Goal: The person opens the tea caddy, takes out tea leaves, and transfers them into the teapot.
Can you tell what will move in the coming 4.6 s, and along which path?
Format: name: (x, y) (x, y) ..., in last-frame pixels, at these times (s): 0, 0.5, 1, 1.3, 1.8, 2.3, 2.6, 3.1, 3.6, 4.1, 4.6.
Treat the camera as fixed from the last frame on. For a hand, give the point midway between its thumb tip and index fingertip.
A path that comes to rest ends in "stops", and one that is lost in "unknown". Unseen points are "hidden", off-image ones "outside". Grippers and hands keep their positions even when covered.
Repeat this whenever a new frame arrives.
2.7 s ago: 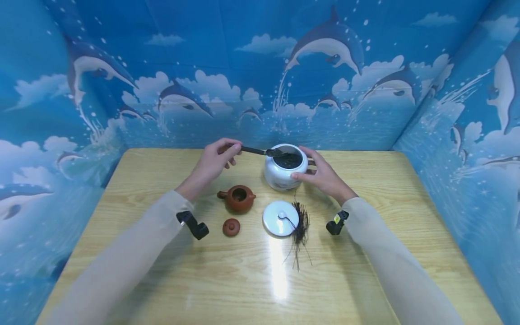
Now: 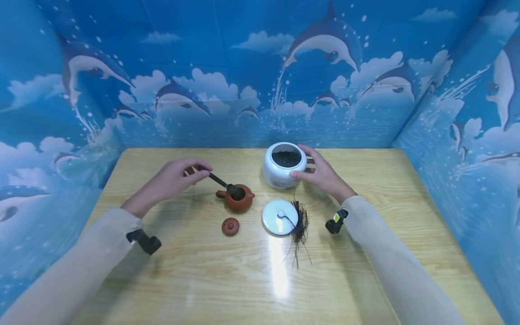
dark wooden tea scoop: (223, 183) (223, 183) (222, 182) (219, 184) (203, 168) (191, 160) (185, 163) (183, 168) (182, 175) stops
left hand: (210, 171) (213, 173) (212, 174) (206, 175) (185, 160) (173, 156) (170, 160) (169, 168) (169, 179) (168, 183) (172, 172)

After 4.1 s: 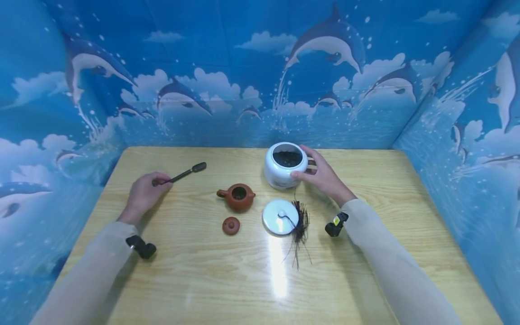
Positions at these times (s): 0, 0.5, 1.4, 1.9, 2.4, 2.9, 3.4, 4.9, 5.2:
small brown clay teapot lid: (232, 226) (232, 226) (232, 226) (232, 226) (232, 225) (232, 225) (231, 216) (239, 191) (239, 191)
left hand: (169, 182) (173, 171) (212, 189) (227, 213) (232, 227) (232, 226) (231, 216) (239, 192) (240, 191)
right hand: (296, 158) (301, 149) (252, 168) (240, 185) (240, 191) stops

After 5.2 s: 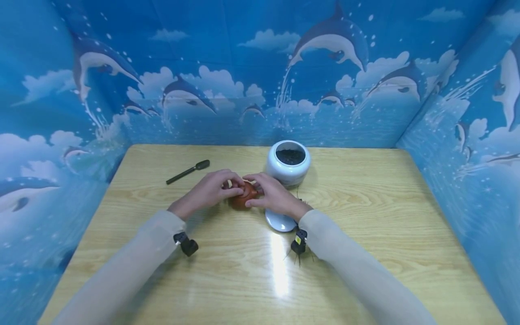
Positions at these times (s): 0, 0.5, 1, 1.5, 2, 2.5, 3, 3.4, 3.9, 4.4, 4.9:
white tea caddy lid with tassel: (282, 218) (282, 218) (282, 218) (282, 218) (283, 215) (283, 214) (287, 211) (286, 192) (286, 168) (293, 154) (292, 151)
left hand: (243, 189) (252, 188) (269, 191) (284, 200) (290, 213) (287, 213) (288, 209) (288, 191) (286, 166) (293, 151) (294, 146)
right hand: (243, 190) (252, 168) (282, 143) (297, 147) (297, 154) unknown

